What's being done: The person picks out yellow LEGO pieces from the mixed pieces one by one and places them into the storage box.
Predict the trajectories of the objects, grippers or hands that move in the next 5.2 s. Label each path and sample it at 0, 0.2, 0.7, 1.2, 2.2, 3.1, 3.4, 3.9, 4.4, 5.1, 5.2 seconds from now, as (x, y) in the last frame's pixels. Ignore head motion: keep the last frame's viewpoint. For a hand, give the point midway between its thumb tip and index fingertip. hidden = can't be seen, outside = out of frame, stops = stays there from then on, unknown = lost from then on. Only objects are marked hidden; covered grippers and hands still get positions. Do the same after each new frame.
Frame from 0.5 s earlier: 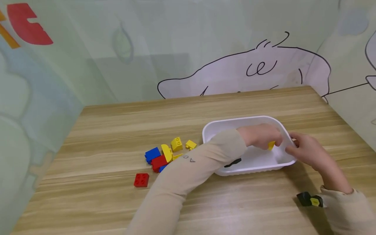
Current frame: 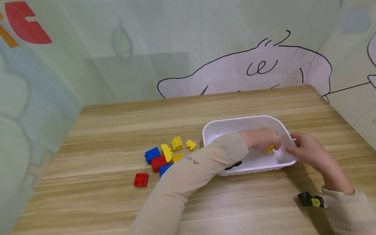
left hand: (264, 148) (265, 149) (264, 153) (263, 153) (266, 151) (258, 152) (254, 152) (234, 152) (205, 149) (189, 145) (190, 145)

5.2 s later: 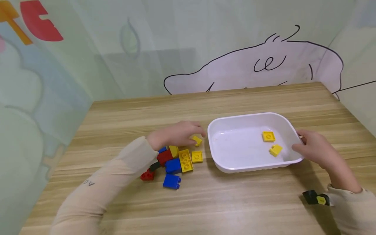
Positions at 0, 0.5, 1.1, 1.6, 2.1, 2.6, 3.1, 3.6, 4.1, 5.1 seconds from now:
small yellow LEGO brick: (197, 140) (198, 141) (198, 141) (197, 140) (193, 135) (194, 131) (207, 126) (220, 123) (239, 125) (258, 129)
left hand: (195, 141) (197, 143) (196, 144) (194, 142) (189, 138) (189, 133) (201, 128) (214, 126) (232, 127) (251, 131)

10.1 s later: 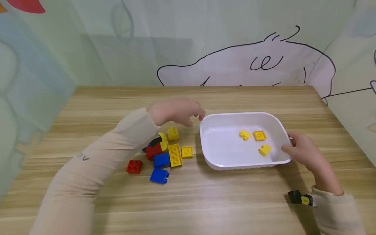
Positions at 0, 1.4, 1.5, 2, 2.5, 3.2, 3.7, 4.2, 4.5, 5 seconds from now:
flat square yellow LEGO plate: (187, 152) (187, 152) (187, 152) (188, 150) (187, 148) (186, 146) (187, 144) (186, 144) (187, 145) (189, 144)
left hand: (190, 125) (188, 151) (187, 152) (184, 153) (184, 152) (183, 149) (183, 148) (183, 147) stops

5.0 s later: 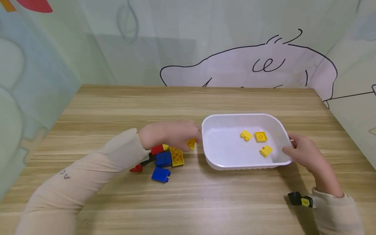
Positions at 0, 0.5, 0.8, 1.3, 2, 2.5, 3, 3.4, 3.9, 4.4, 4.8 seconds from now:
flat square yellow LEGO plate: (192, 144) (198, 142) (204, 140) (221, 136) (234, 139) (240, 139) (245, 140) (251, 144) (251, 144) (256, 148) (255, 148)
left hand: (188, 147) (194, 145) (200, 144) (215, 139) (227, 142) (233, 141) (237, 143) (242, 145) (242, 145) (246, 147) (246, 148)

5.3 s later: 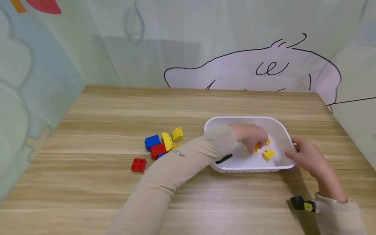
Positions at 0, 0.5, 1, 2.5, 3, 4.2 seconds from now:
left hand: (246, 148) (245, 152) (245, 153) (239, 148) (215, 135) (178, 135)

